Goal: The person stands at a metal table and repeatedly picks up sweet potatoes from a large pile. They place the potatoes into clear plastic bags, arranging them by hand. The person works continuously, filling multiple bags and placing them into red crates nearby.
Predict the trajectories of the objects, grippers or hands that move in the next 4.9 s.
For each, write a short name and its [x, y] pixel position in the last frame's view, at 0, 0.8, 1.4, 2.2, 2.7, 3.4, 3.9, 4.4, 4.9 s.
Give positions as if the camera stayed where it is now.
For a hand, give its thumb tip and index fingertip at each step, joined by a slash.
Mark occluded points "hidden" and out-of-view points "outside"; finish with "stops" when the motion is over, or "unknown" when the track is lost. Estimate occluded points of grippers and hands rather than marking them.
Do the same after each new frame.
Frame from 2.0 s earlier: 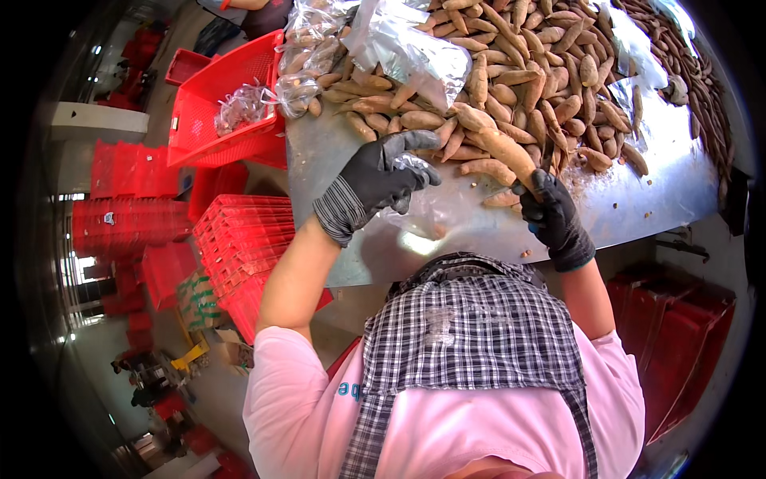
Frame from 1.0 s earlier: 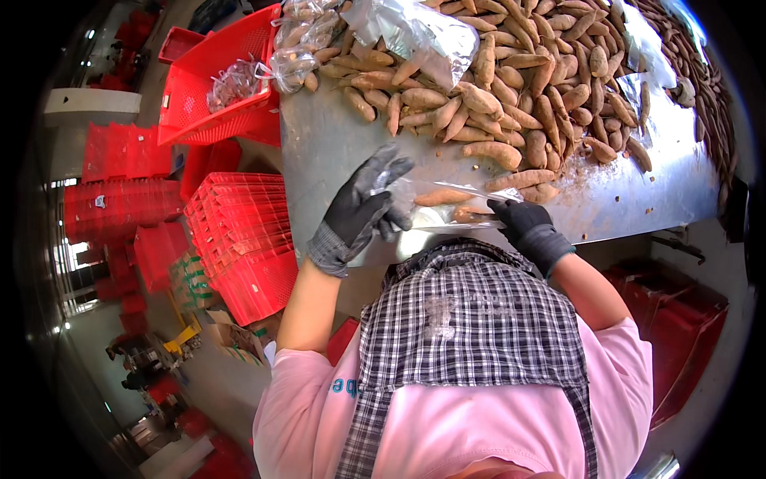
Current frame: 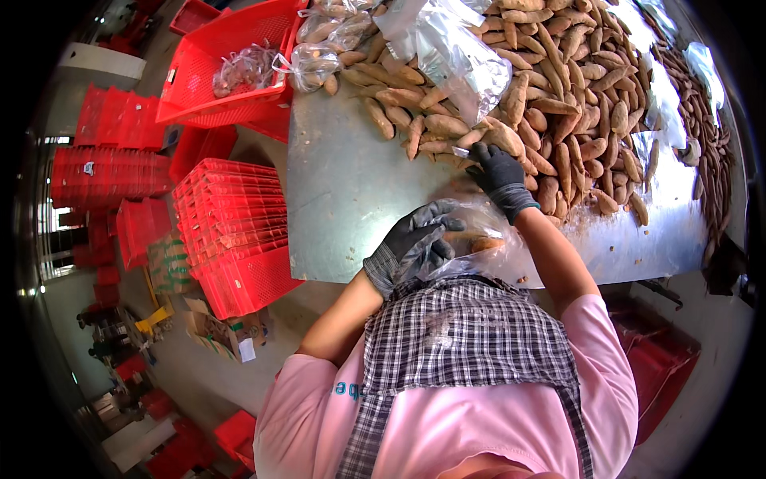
small knife with teal handle: [466, 154] [513, 206] [517, 195] [518, 216] hidden hidden hidden [530, 167] [508, 219]
clear plastic bag: [476, 237] [488, 240] [481, 240] [480, 247] [480, 240] [481, 239] [477, 235] [463, 247] [472, 250]
slender tapered sweet potato: [472, 138] [477, 206] [477, 196] [498, 232] [466, 246] hidden hidden hidden hidden
plump pinkish sweet potato: [446, 125] [446, 125] [446, 125] [446, 125] [446, 125] [464, 176] [456, 194] [505, 178] [435, 179]
left hand: [443, 225]/[454, 206] [486, 219]/[476, 205] [429, 179]/[443, 179] [446, 235]/[444, 187] [432, 254]/[442, 213] [468, 191]/[468, 169] [466, 212]/[460, 187] [427, 277]/[432, 226] [429, 269]/[436, 222]
right hand: [471, 170]/[477, 151] [519, 215]/[515, 199] [518, 212]/[519, 191] [528, 228]/[518, 216] [466, 143]/[461, 129] [475, 192]/[478, 199] [498, 201]/[494, 180] [508, 178]/[508, 179] [514, 274]/[517, 269]

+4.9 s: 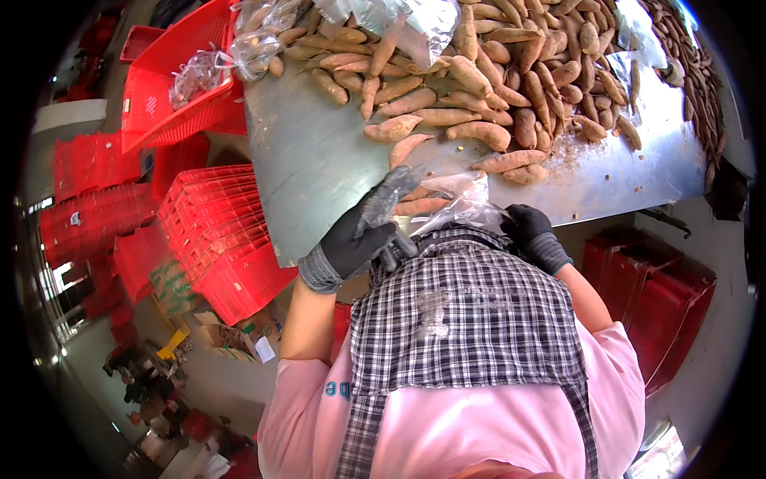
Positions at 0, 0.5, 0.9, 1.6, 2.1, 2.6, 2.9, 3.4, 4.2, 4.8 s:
small knife with teal handle: [484, 162] [469, 216] [495, 218] [467, 185] [518, 107] [557, 40] [572, 10] hidden hidden hidden
clear plastic bag: [449, 201] [444, 208] [454, 211] [449, 202] [494, 186] [487, 170] [493, 172] [503, 177] [497, 177] [498, 173]
long thick sweet potato: hidden hidden hidden hidden hidden hidden [540, 6] [495, 107] [462, 118] [452, 121]
left hand: [395, 232]/[396, 178] [411, 236]/[403, 187] [418, 241]/[414, 194] [414, 211]/[391, 162] [441, 179]/[427, 139] [439, 159]/[431, 136] [450, 128]/[447, 108] [505, 122]/[492, 108] [440, 103]/[455, 99] [444, 110]/[452, 105]
right hand: [504, 220]/[506, 215] [491, 212]/[476, 197] [511, 223]/[498, 208] [474, 210]/[463, 201] [545, 78]/[538, 69] [519, 11]/[527, 14] [550, 5]/[555, 11] [531, 97]/[526, 74] [527, 126]/[523, 100] [518, 119]/[507, 100]

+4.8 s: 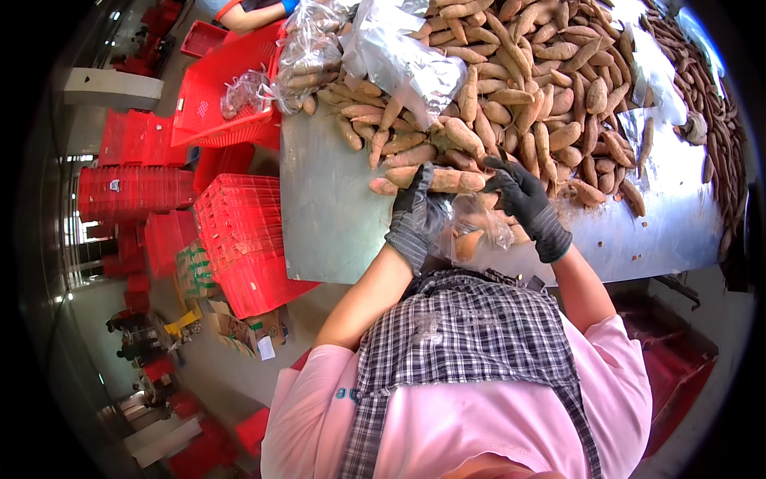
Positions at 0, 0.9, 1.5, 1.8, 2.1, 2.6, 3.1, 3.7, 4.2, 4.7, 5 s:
small knife with teal handle: hidden [486, 255] [529, 216] [548, 196] [565, 177] [478, 222] [480, 236] [482, 260] [464, 244] [523, 182] [525, 186]
clear plastic bag: [474, 230] [441, 237] [473, 222] [473, 221] [483, 222] [444, 234] [440, 244] [432, 242] [417, 241] [327, 157] [303, 49]
long thick sweet potato: [438, 180] [441, 228] hidden hidden hidden hidden hidden hidden hidden hidden hidden
short pale sweet potato: hidden hidden [555, 98] [551, 101] [548, 139] [456, 233] hidden hidden hidden hidden hidden
left hand: [431, 170]/[442, 165] [376, 248]/[386, 197] [432, 210]/[442, 187] [430, 200]/[441, 179] [447, 195]/[458, 177] [412, 224]/[420, 183] [397, 258]/[408, 212] [420, 268]/[433, 230] [442, 255]/[452, 212] [299, 93]/[302, 62] outside
right hand: [497, 182]/[492, 163] [495, 266]/[490, 239] [548, 93]/[549, 91] [555, 97]/[557, 93] [571, 137]/[564, 135] [471, 236]/[468, 210] [487, 257]/[490, 240] [468, 280]/[446, 260] [455, 256]/[430, 223] [507, 195]/[494, 184] [510, 199]/[499, 189]

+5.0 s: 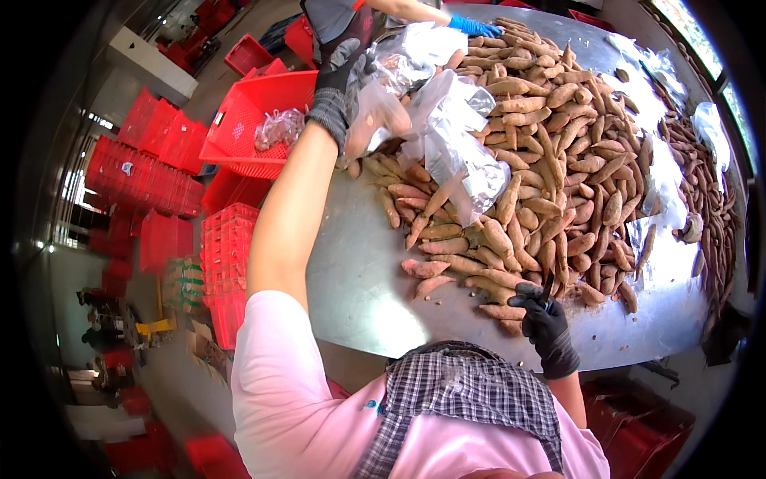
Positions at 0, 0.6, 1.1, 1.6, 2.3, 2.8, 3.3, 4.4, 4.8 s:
small knife with teal handle: [547, 291] [549, 300] [547, 307] [630, 351] [626, 335] [621, 321] [625, 288] [504, 311] [486, 303]
clear plastic bag: [373, 117] [400, 91] hidden hidden hidden hidden hidden hidden hidden
stack of clear plastic bags: [457, 144] [453, 139] [526, 199] [656, 279] [674, 236] stops
clear plastic bag: hidden hidden hidden hidden hidden [646, 276] [597, 297] [479, 325] [451, 319]
left hand: [358, 53]/[356, 43] [432, 115]/[420, 103] [496, 181]/[505, 160] [665, 238]/[668, 232] [621, 247]/[619, 244] [630, 289]/[631, 291] [575, 311]/[573, 301] [462, 308]/[463, 306] [444, 308]/[448, 302]
right hand: [533, 301]/[523, 291] [532, 310]/[526, 300] [535, 318]/[528, 306] [620, 350]/[617, 343] [640, 275]/[647, 268] [621, 324]/[626, 310] [616, 303]/[611, 305] [476, 333]/[485, 327] [463, 317]/[466, 320]

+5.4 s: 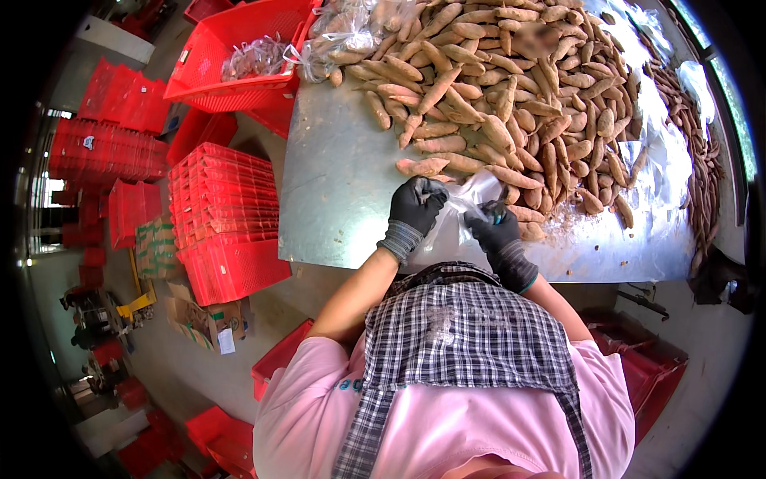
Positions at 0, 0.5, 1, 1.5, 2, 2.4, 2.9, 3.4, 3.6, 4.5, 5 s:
small knife with teal handle: [500, 204] [570, 190] [516, 143] [465, 108] [482, 141] [498, 179] hidden hidden hidden [519, 189] [537, 189]
clear plastic bag: [457, 218] [477, 182] [489, 181] [459, 219] [459, 211] [470, 211] [467, 219] [472, 200] [467, 193] [453, 214] [457, 207]
long curved tan sweet potato: [506, 102] [506, 102] [506, 102] [507, 94] [463, 149] [468, 185] [471, 196] [403, 164] [414, 164] [471, 169] [524, 171]
left hand: [444, 195]/[441, 189] [424, 187]/[396, 156] [432, 208]/[436, 171] [445, 225]/[452, 203] [443, 174]/[451, 167] [475, 201]/[467, 173] [474, 215]/[470, 185] [418, 153]/[441, 144] [420, 154]/[451, 149] [456, 170]/[458, 147] [459, 163]/[461, 142]
right hand: [467, 215]/[476, 213] [534, 188]/[541, 195] [535, 205]/[545, 195] [474, 124]/[480, 111] [480, 187]/[480, 176] [510, 187]/[499, 166] [512, 193]/[501, 175] [516, 179]/[516, 160] [503, 177]/[505, 154] [505, 206]/[497, 207] [517, 195]/[512, 189]

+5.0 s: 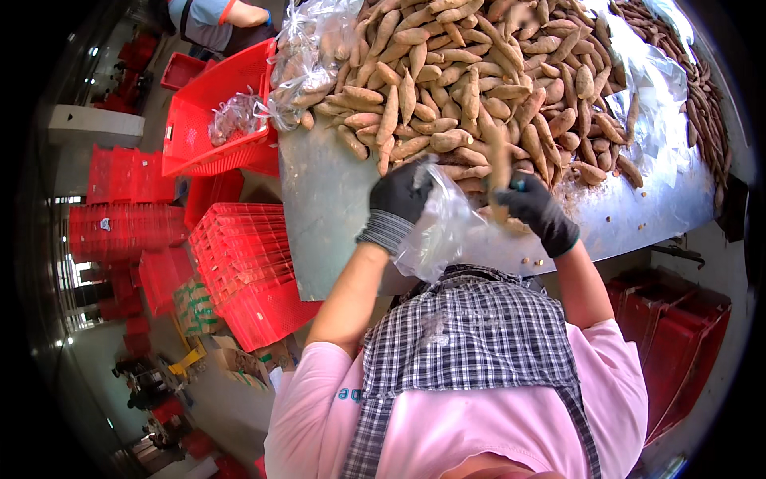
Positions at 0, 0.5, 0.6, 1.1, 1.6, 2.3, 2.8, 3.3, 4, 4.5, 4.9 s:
small knife with teal handle: [516, 183] [504, 206] [492, 203] [473, 251] [488, 226] [509, 186] [508, 187] [504, 179] hidden hidden hidden
clear plastic bag: [437, 228] [421, 201] [429, 193] [432, 237] [449, 244] [449, 241] [448, 238] [482, 244] [479, 238] [474, 236] [457, 228]
long curved tan sweet potato: [499, 168] [484, 199] [479, 189] [440, 241] [437, 238] [431, 232] [436, 236] [459, 249] [460, 242] [464, 238] [446, 227]
long slender sweet potato: [496, 174] [496, 174] [496, 174] [496, 174] [475, 173] [485, 194] [481, 200] [452, 203] [434, 189] [435, 195] [478, 246]
left hand: [426, 183]/[423, 161] [416, 150]/[411, 142] [416, 156]/[417, 152] [382, 237]/[386, 215] [411, 240]/[402, 234] [406, 231]/[417, 197] [406, 227]/[416, 199] [467, 215]/[460, 198] [410, 180]/[421, 185] [425, 182]/[442, 184] [431, 232]/[434, 194]
right hand: [495, 197]/[491, 190] [477, 222]/[456, 199] [453, 214]/[447, 191] [474, 255]/[467, 244] [506, 178]/[501, 162] [500, 197]/[493, 208] [498, 205]/[479, 213] [500, 203]/[492, 191] [506, 191]/[502, 169] [494, 191]/[485, 181] [507, 255]/[497, 231]

